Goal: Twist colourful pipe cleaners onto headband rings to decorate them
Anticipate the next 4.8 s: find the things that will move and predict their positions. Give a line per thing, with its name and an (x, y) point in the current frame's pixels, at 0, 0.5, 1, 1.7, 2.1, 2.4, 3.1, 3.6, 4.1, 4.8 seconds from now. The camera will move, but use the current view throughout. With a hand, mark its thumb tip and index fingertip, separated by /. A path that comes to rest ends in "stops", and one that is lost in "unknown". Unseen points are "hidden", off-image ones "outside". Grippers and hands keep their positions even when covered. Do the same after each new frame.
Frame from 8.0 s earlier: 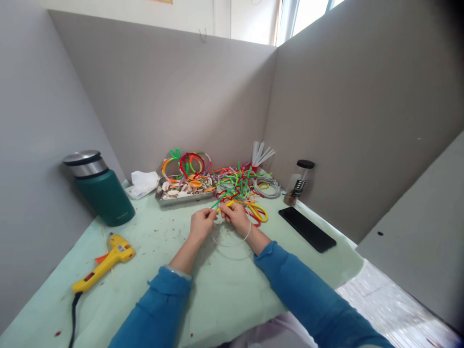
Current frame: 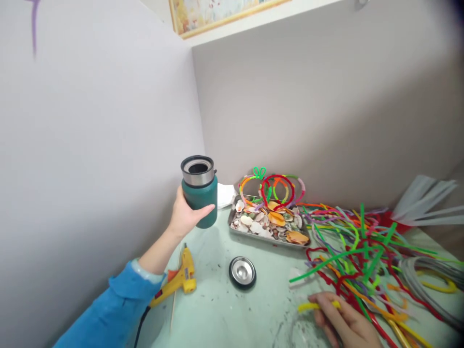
grey headband with yellow pipe cleaner wrap: hidden (326, 334) (333, 344) (335, 347) outside outside outside outside outside outside
green thermos with steel neck: (200, 193) (194, 203) (192, 207) stops
round steel and black thermos lid: (242, 273) (242, 273) (242, 273) (219, 189) (180, 175) (183, 174) stops
left hand: (212, 206)/(192, 182) (203, 211)/(186, 194) (200, 221)/(186, 201) (230, 205)/(226, 179) (194, 178)/(174, 165) (195, 180)/(174, 168) (312, 300)/(314, 303) (331, 305)/(323, 309) (318, 324)/(307, 329) (325, 327)/(309, 324)

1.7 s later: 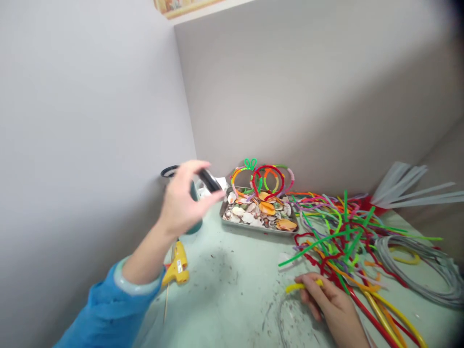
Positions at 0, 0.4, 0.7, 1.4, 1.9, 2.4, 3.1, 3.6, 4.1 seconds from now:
grey headband with yellow pipe cleaner wrap: (318, 321) (324, 330) (328, 342) (330, 339) (336, 338) outside outside outside outside
round steel and black thermos lid: (208, 181) (167, 169) (170, 168) stops
left hand: (219, 197)/(214, 170) (182, 171)/(159, 158) (183, 173)/(160, 161) (299, 281)/(300, 283) (315, 284)/(308, 289) (303, 302)/(293, 307) (309, 304)/(295, 303) (313, 308)/(297, 307) (306, 302)/(295, 300)
right hand: (304, 276)/(298, 283) (304, 275)/(298, 284) (307, 275)/(300, 284) (325, 271)/(314, 275) (336, 273)/(320, 276) (330, 299)/(310, 296) (318, 301)/(310, 304) (320, 306)/(313, 302) (320, 311)/(314, 290)

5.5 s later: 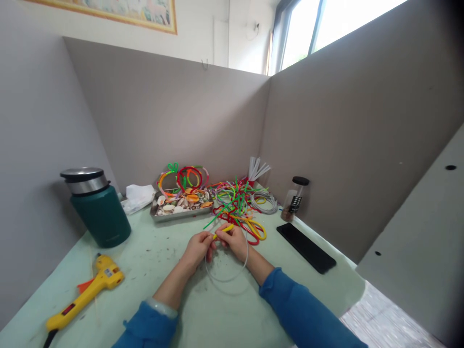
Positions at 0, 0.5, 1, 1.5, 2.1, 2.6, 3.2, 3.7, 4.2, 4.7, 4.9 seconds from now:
grey headband with yellow pipe cleaner wrap: (226, 255) (226, 256) (221, 254) (222, 255) (222, 255) (222, 256) (223, 262) (224, 264) (226, 270) (228, 276) (228, 276)
pink pipe cleaner: hidden hidden hidden hidden hidden hidden hidden hidden (229, 161) (225, 216) (224, 217)
left hand: (218, 235)/(214, 244) (218, 231)/(215, 237) (215, 232)/(212, 238) (215, 230)/(212, 236) (215, 231)/(211, 238) (216, 231)/(212, 238) (215, 234)/(214, 242) (216, 238)/(216, 243) (219, 241)/(221, 247) (222, 242)/(220, 235) (216, 237)/(219, 237)
right hand: (216, 232)/(218, 234) (218, 229)/(218, 229) (218, 229)/(217, 230) (218, 230)/(217, 228) (218, 230)/(217, 229) (218, 233)/(216, 228) (222, 184)/(220, 183) (222, 186)/(219, 185) (231, 162)/(228, 163) (227, 210)/(223, 211) (225, 215)/(220, 215)

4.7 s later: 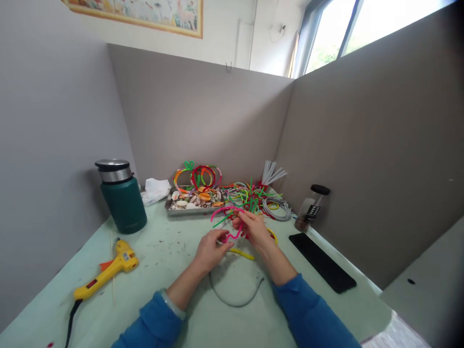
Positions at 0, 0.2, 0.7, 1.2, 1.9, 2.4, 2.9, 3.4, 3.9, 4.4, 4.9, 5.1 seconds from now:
pink pipe cleaner: (236, 217) (235, 217) (247, 215) (245, 218) (251, 221) (236, 221) (234, 215) (236, 225) (240, 221) (241, 216) (242, 217) (240, 213)
left hand: (232, 242)/(230, 235) (227, 236)/(229, 237) (237, 246)/(233, 260) (226, 233)/(225, 240) (215, 239)/(218, 241) (205, 226)/(210, 221) (208, 222)/(207, 223) (219, 227)/(217, 229) (224, 232)/(222, 233) (221, 234)/(217, 238) (212, 235)/(209, 238) (206, 231)/(208, 228)
right hand: (239, 211)/(235, 211) (237, 215)/(232, 215) (250, 207)/(245, 211) (251, 210)/(248, 210) (262, 208)/(260, 209) (268, 208)/(268, 210) (268, 209)/(272, 207) (222, 229)/(218, 229) (228, 224)/(226, 229) (233, 218)/(232, 226) (255, 209)/(252, 210) (251, 210)/(248, 211)

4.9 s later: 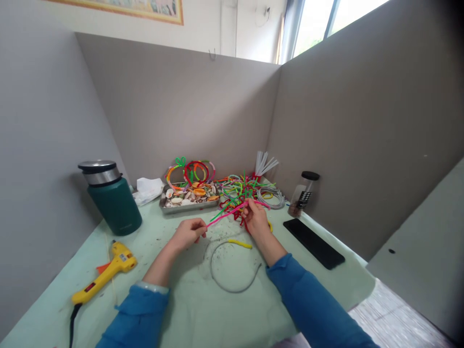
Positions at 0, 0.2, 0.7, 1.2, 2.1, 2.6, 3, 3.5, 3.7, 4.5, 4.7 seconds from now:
grey headband with yellow pipe cleaner wrap: (235, 266) (235, 266) (235, 266) (235, 266) (235, 266) (235, 266) (235, 266) (234, 266) (231, 258) (223, 251) (224, 251)
pink pipe cleaner: (236, 209) (235, 205) (226, 211) (212, 225) (186, 240) stops
left hand: (208, 229)/(206, 233) (203, 226)/(204, 223) (216, 217)/(222, 224) (207, 228)/(207, 229) (217, 228)/(220, 224) (217, 227)/(220, 226) (220, 227)/(222, 228) (214, 226)/(217, 227) (215, 227)/(219, 226) (222, 225)/(221, 230) (223, 226)/(222, 231)
right hand: (249, 200)/(246, 201) (245, 201)/(242, 203) (228, 213)/(224, 214) (231, 210)/(229, 216) (225, 219)/(226, 218) (223, 222)/(225, 224) (223, 223)/(226, 226) (233, 242)/(233, 241) (229, 233)/(229, 234) (224, 225)/(223, 225) (223, 226)/(223, 227)

